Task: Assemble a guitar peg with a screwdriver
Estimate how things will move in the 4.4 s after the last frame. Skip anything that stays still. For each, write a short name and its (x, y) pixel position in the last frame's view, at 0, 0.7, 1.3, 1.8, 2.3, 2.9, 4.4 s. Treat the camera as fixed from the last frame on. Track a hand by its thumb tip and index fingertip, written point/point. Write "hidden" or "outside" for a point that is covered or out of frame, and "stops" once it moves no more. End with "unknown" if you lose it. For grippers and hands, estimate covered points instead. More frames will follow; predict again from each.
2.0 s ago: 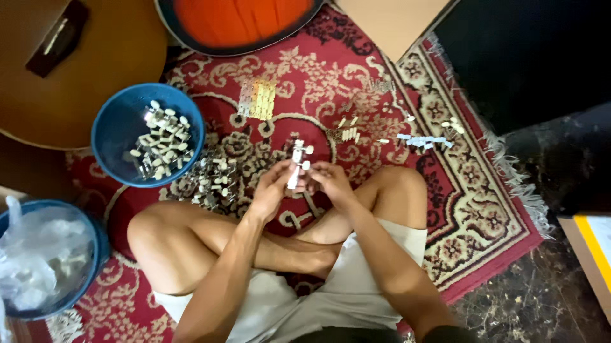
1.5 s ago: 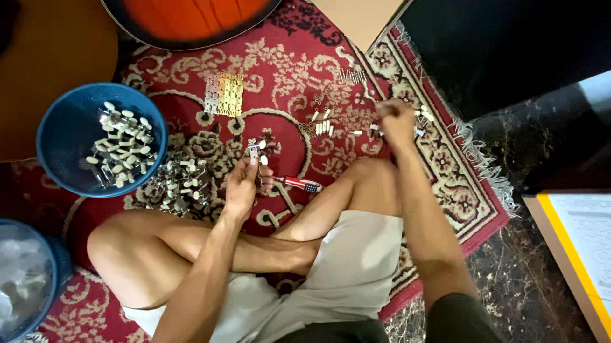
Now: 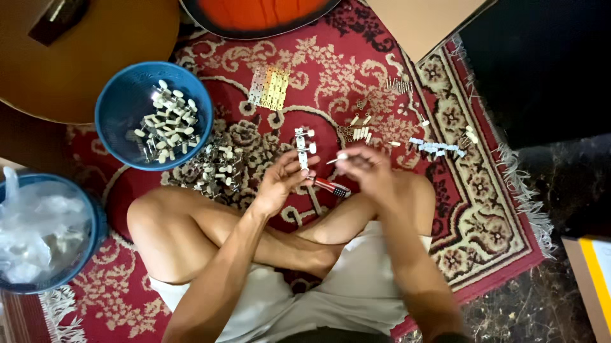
metal tuner plate with white knobs: (303, 151) (309, 156) (312, 159) (313, 154) (314, 156) (302, 150) (293, 143)
tuning key with white knob: (341, 156) (321, 169) (322, 171) (323, 172) (323, 172) (312, 166) (303, 153)
left hand: (307, 172)/(304, 149) (312, 178)/(311, 152) (311, 183)/(313, 157) (310, 180)/(309, 154) (308, 179)/(300, 148) (302, 173)/(299, 150) (296, 164)/(294, 142)
right hand: (339, 163)/(341, 150) (318, 172)/(320, 162) (319, 176)/(312, 172) (322, 168)/(321, 179) (320, 178)/(323, 176) (329, 163)/(330, 162) (332, 144)/(329, 130)

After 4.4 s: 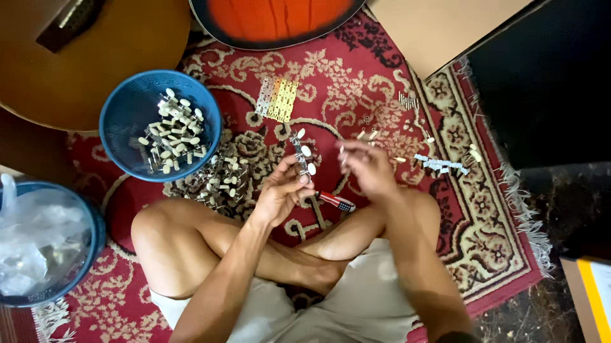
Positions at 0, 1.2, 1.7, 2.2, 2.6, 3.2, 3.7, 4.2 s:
metal tuner plate with white knobs: (302, 158) (315, 169) (309, 167) (306, 167) (306, 166) (300, 162) stops
tuning key with white knob: (311, 169) (324, 182) (323, 178) (319, 180) (319, 177) (315, 172) stops
left hand: (304, 180)/(303, 157) (315, 195)/(313, 169) (315, 193)/(308, 165) (307, 192)/(303, 165) (308, 191)/(303, 164) (305, 186)/(297, 162) (302, 186)/(293, 162) (303, 187)/(292, 164)
right hand: (342, 161)/(339, 146) (318, 190)/(321, 182) (314, 186)/(317, 178) (345, 163)/(347, 159) (377, 122)/(378, 116) (354, 138)/(354, 130) (319, 182)/(321, 170) (319, 179)/(319, 172)

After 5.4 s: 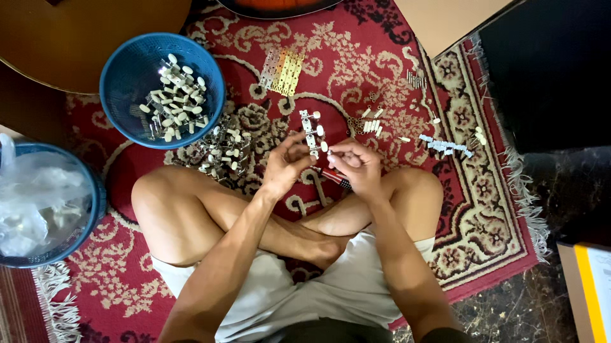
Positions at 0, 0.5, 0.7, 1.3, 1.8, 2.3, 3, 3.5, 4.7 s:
metal tuner plate with white knobs: (309, 134) (312, 133) (312, 132) (310, 134) (305, 138) (307, 138) (306, 137) (306, 141) (265, 118)
tuning key with white knob: (324, 146) (327, 145) (328, 145) (325, 148) (323, 148) (326, 147) (324, 150) (323, 152) (286, 124)
left hand: (317, 161)/(307, 133) (319, 161)/(309, 134) (320, 162)/(309, 134) (312, 152)/(308, 137) (309, 150)/(304, 144) (312, 147)/(306, 141) (312, 148)/(306, 142) (309, 152)/(301, 144) (270, 125)/(261, 124)
right hand: (331, 160)/(332, 150) (323, 157)/(319, 152) (323, 155)/(320, 151) (322, 156)/(319, 159) (317, 161)/(314, 159) (320, 157)/(323, 153) (314, 159)/(317, 156) (329, 152)/(325, 155) (327, 145)/(324, 142)

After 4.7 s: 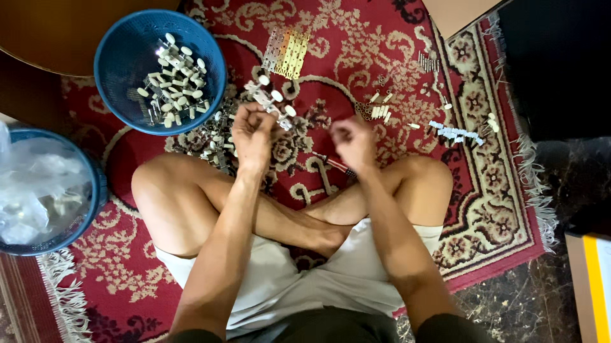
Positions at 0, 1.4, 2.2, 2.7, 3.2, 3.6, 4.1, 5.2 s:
metal tuner plate with white knobs: (268, 104) (221, 101) (227, 100) (231, 101) (233, 100) (234, 100) (229, 100) (221, 97)
stars-and-stripes screwdriver: (336, 165) (336, 165) (359, 136) (407, 122) (412, 122) (419, 121) (387, 137) (387, 143)
tuning key with white knob: (290, 111) (239, 93) (247, 94) (251, 96) (252, 95) (253, 96) (248, 95) (241, 92)
left hand: (274, 112)/(264, 110) (227, 106)/(217, 110) (234, 105)/(223, 110) (238, 105)/(227, 109) (239, 104)/(229, 109) (240, 106)/(229, 110) (234, 105)/(223, 109) (227, 102)/(218, 104)
right hand: (332, 133)/(330, 129) (403, 108)/(404, 109) (354, 145)/(361, 134) (404, 128)/(412, 116) (409, 127)/(414, 115) (415, 128)/(422, 114) (385, 146)/(389, 135) (259, 146)/(264, 114)

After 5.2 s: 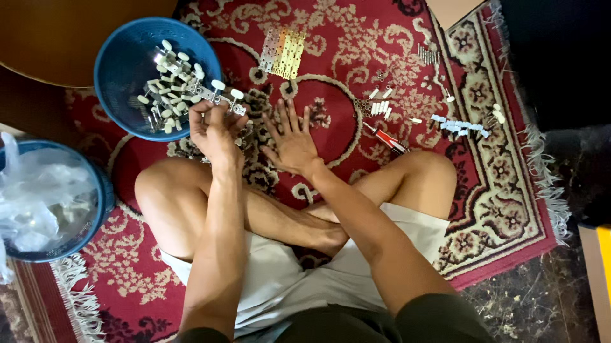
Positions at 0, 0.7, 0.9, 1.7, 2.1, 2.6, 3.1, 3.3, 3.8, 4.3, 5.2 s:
metal tuner plate with white knobs: (218, 99) (231, 101) (239, 101) (245, 101) (251, 101) (261, 105) (284, 109) (288, 110) (301, 120) stops
tuning key with white knob: (237, 93) (251, 100) (260, 102) (267, 102) (273, 104) (282, 110) (303, 117) (307, 120) (318, 133) stops
left hand: (224, 103)/(214, 106) (237, 106)/(227, 108) (245, 107)/(234, 109) (252, 106)/(242, 107) (258, 109)/(248, 107) (269, 113)/(259, 109) (289, 117)/(280, 111) (293, 119)/(285, 113) (304, 131)/(299, 123) (307, 137)/(303, 129) (307, 136)/(302, 129)
right hand: (259, 146)/(262, 114) (261, 184)/(260, 156) (266, 160)/(270, 128) (326, 195)/(311, 139) (310, 190)/(299, 143) (394, 85)/(391, 75) (389, 77)/(392, 72) (379, 76)/(382, 73) (310, 146)/(311, 142) (312, 147)/(312, 148) (312, 148)/(311, 150)

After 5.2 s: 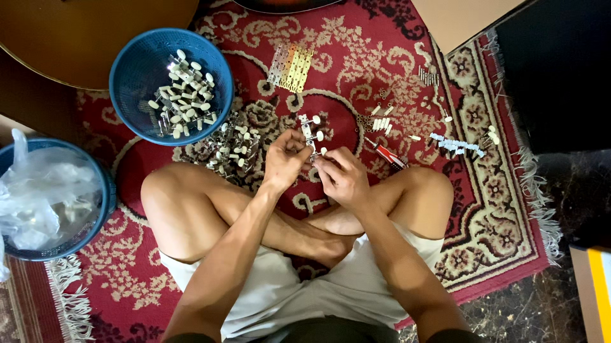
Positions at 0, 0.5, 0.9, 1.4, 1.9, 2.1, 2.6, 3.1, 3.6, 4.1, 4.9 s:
stars-and-stripes screwdriver: (388, 154) (388, 154) (379, 153) (375, 148) (365, 159) (359, 162) (355, 162) (354, 162) (338, 150) (322, 150) (320, 149)
right hand: (316, 161)/(315, 163) (333, 152)/(337, 148) (370, 165)/(379, 154) (367, 158)/(379, 135) (362, 166)/(385, 150) (355, 166)/(378, 153) (352, 166)/(374, 153) (351, 166)/(371, 154) (341, 152)/(353, 121) (326, 158)/(317, 130) (330, 151)/(319, 137)

